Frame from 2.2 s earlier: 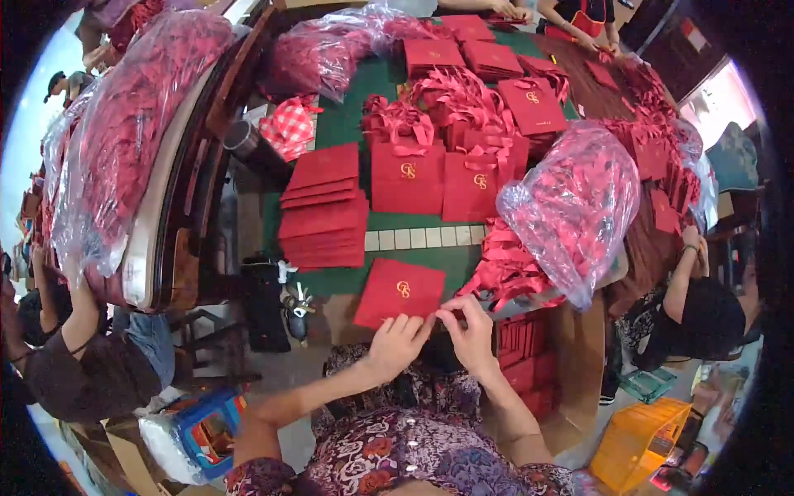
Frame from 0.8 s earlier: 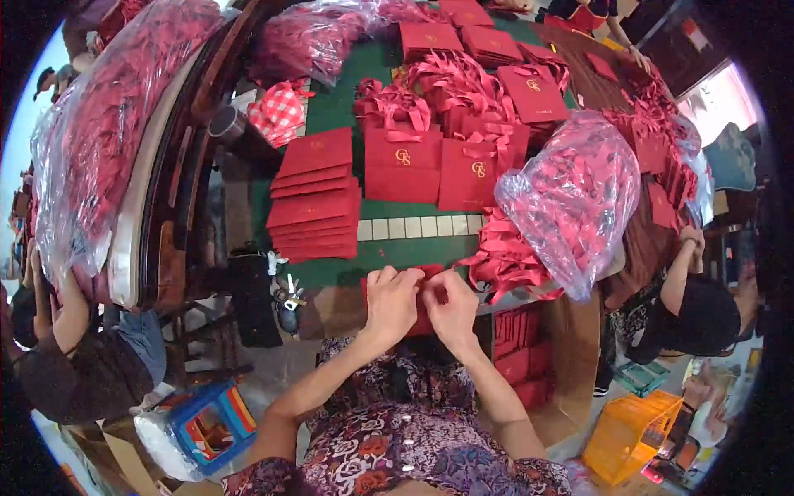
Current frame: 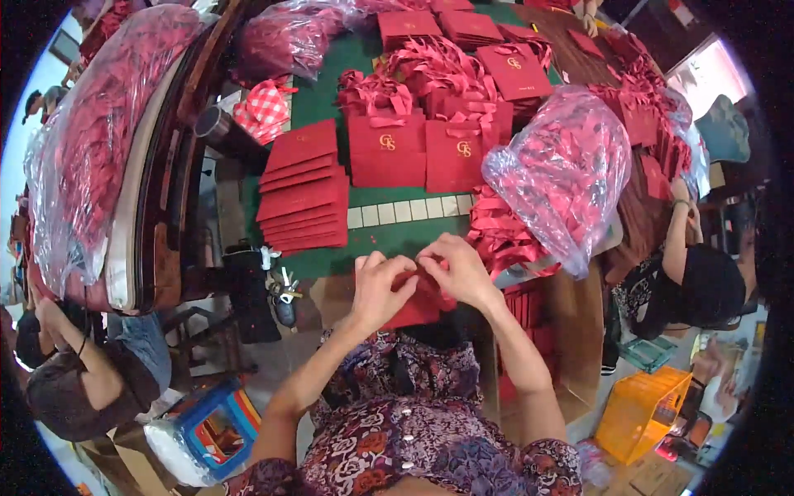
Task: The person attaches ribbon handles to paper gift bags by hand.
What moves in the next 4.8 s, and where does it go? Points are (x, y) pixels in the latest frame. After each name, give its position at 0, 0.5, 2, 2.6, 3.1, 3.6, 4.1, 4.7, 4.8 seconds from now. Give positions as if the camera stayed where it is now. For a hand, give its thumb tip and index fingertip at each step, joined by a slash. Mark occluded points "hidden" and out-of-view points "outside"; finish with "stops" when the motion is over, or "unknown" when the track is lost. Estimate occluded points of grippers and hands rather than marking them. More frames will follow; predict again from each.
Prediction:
red paper gift bag with gold logo: (409, 298) (394, 290) (398, 270) (395, 273) (400, 279) (407, 280) (413, 281) (422, 288) (421, 291)
red ribbon handle: (442, 295) (436, 296) (436, 275) (429, 242) (430, 238) (432, 240) (437, 246) (429, 292) (432, 298)
left hand: (416, 278)/(409, 267) (414, 285)/(418, 279) (409, 303)/(406, 300) (384, 272)/(374, 263) (390, 269)/(380, 244) (387, 266)/(386, 252) (389, 266)/(389, 260) (406, 271)/(398, 263) (409, 273)/(403, 267)
right hand: (431, 252)/(431, 249) (426, 276)/(420, 271) (447, 243)/(452, 243) (402, 275)/(402, 265) (409, 258)/(411, 253) (405, 264)/(410, 258) (400, 270)/(405, 265) (414, 254)/(417, 251) (412, 260)/(415, 260)

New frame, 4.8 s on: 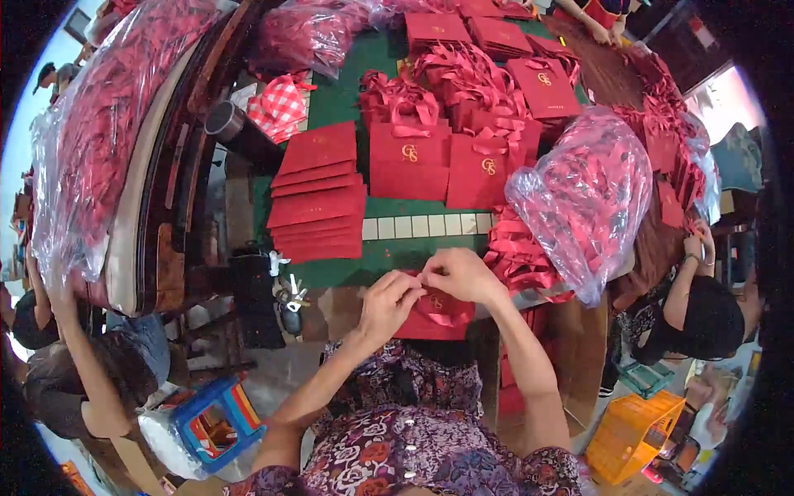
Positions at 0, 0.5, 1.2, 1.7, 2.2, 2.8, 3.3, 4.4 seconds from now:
red paper gift bag with gold logo: (432, 308) (427, 308) (427, 308) (424, 308) (432, 300) (408, 281) (417, 268) (419, 284)
red ribbon handle: (443, 316) (434, 304) (437, 303) (436, 307) (447, 278) (418, 258) (430, 226) (424, 230)
red ribbon handle: hidden hidden hidden hidden hidden hidden (479, 275) (438, 299)
left hand: (421, 289)/(416, 283) (418, 280)/(411, 275) (425, 256)/(419, 256) (426, 258)/(420, 255) (420, 305)/(410, 264) (383, 295)/(376, 267) (456, 293)/(453, 273) (424, 285)/(428, 283)
right hand: (424, 276)/(428, 276) (425, 245)/(427, 246) (443, 247)/(445, 243) (438, 249)/(433, 247) (464, 228)/(457, 230) (490, 288)/(498, 274) (475, 267)/(483, 261) (458, 279)/(458, 279)

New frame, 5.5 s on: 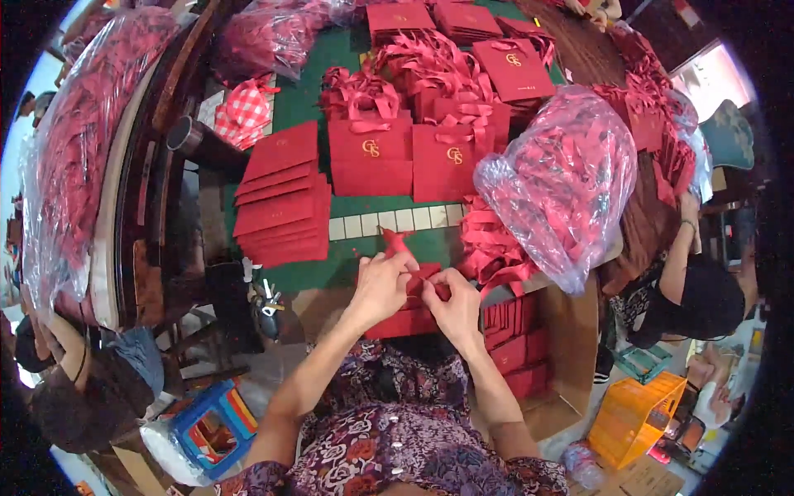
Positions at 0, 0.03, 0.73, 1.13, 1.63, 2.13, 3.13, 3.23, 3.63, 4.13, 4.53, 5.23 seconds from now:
red paper gift bag with gold logo: (403, 304) (403, 304) (402, 307) (405, 312) (407, 313) (396, 301) (407, 279) (410, 277) (408, 286) (408, 285) (405, 292) (415, 295)
red ribbon handle: (396, 243) (395, 243) (391, 261) (385, 268) (381, 266) (402, 254) (396, 220) (400, 221) (405, 231) (406, 228) (402, 235) (401, 240)
red ribbon handle: (424, 275) (424, 276) (427, 285) (423, 309) (425, 321) (430, 309) (415, 287) (417, 291) (417, 292) (408, 270) (405, 265) (411, 268)
left hand: (405, 278)/(411, 269) (405, 279)/(411, 271) (404, 289)/(413, 282) (411, 294)/(413, 285) (426, 293)/(420, 285) (434, 292)/(439, 285) (425, 242)/(421, 236) (428, 244)/(424, 237) (394, 252)/(398, 242) (385, 272)/(377, 245) (379, 272)/(383, 260) (380, 277)/(382, 269)
right hand: (429, 283)/(435, 282) (429, 284)/(435, 283) (423, 293)/(433, 288) (422, 299)/(429, 291) (435, 283)/(435, 277) (441, 271)/(439, 266) (424, 363)/(410, 354) (412, 365)/(398, 352) (411, 356)/(404, 351) (406, 274)/(407, 268) (402, 271)/(403, 266) (398, 279)/(401, 275)

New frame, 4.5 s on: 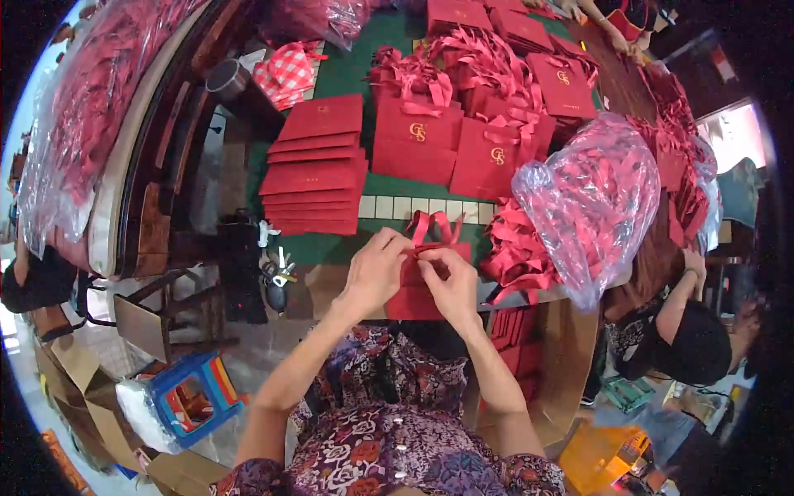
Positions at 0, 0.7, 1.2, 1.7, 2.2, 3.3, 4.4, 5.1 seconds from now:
red paper gift bag with gold logo: (426, 283) (435, 287) (426, 295) (426, 299) (428, 311) (426, 299) (420, 239) (418, 145)
red ribbon handle: (433, 224) (430, 229) (426, 237) (410, 238) (412, 239) hidden hidden hidden
red ribbon handle: (428, 255) (434, 260) (436, 295) (434, 305) (438, 284) (433, 294) (427, 200) (420, 118)
left hand: (403, 258)/(409, 246) (403, 263)/(406, 256) (412, 270)/(409, 261) (418, 280)/(417, 274) (421, 279)/(413, 273) (433, 259)/(430, 253) (395, 257)/(379, 212) (403, 159)/(383, 109)
right hand: (426, 261)/(427, 256) (420, 268)/(424, 265) (429, 268)/(432, 261) (425, 268)/(422, 265) (427, 230)/(427, 231) (444, 252)/(443, 243) (496, 207)/(496, 193) (482, 292)/(485, 285)

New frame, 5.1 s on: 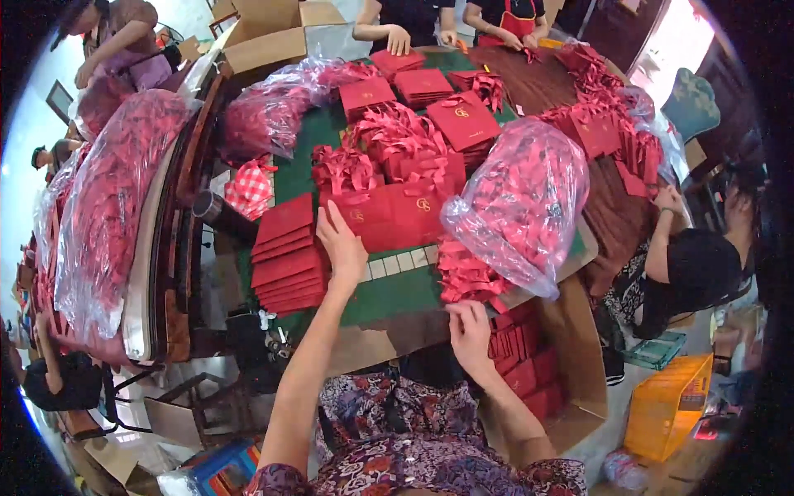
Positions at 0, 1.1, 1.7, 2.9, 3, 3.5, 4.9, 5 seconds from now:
red paper gift bag with gold logo: (285, 218) (295, 223) (391, 327) (394, 336) (393, 338) (397, 334) (395, 341) (382, 341)
red ribbon handle: hidden hidden (436, 253) (423, 294) (422, 295) (421, 296) (425, 321) (414, 314)
left hand: (354, 235)/(324, 201) (314, 235)/(305, 224) (405, 363)/(417, 339) (400, 323)/(394, 302) (398, 323)/(393, 306) (397, 319)/(399, 306) (410, 328)/(405, 320) (399, 321)/(392, 315)
right hand: (451, 319)/(450, 312) (412, 255)/(412, 251) (418, 258)/(417, 253) (412, 313)/(411, 307) (411, 313)/(412, 307) (409, 312)/(412, 307) (410, 278)/(408, 280) (420, 275)/(419, 272)

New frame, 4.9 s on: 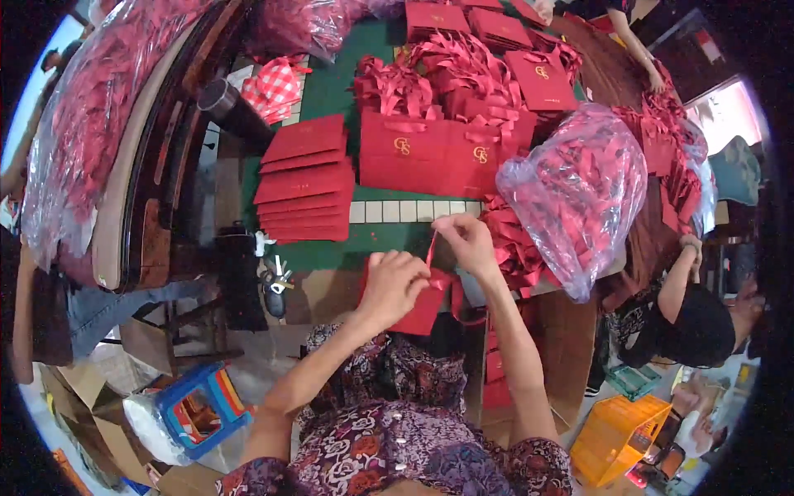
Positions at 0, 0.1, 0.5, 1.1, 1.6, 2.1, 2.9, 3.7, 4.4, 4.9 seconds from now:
red paper gift bag with gold logo: (407, 298) (392, 294) (395, 289) (394, 283) (394, 283) (395, 284) (406, 301) (423, 303) (414, 310) (408, 313)
red ribbon handle: (442, 280) (434, 272) (446, 268) (437, 275) (433, 261) (438, 259) (442, 270) (439, 268) (426, 309) (422, 302)
left hand: (427, 286)/(424, 277) (416, 275)/(410, 267) (411, 263)/(405, 252) (429, 318)/(422, 307) (389, 311)/(394, 301) (375, 279)/(370, 251) (385, 282)/(386, 270) (387, 286)/(392, 282) (407, 292)/(405, 287) (406, 283)/(397, 277)
right hand: (438, 229)/(434, 229) (451, 228)/(449, 225) (450, 299)/(461, 290) (432, 272)/(445, 279) (410, 312)/(416, 290) (408, 292)/(410, 286) (401, 284)/(408, 279) (400, 290)/(408, 286) (415, 277)/(416, 273) (410, 255)/(412, 252)

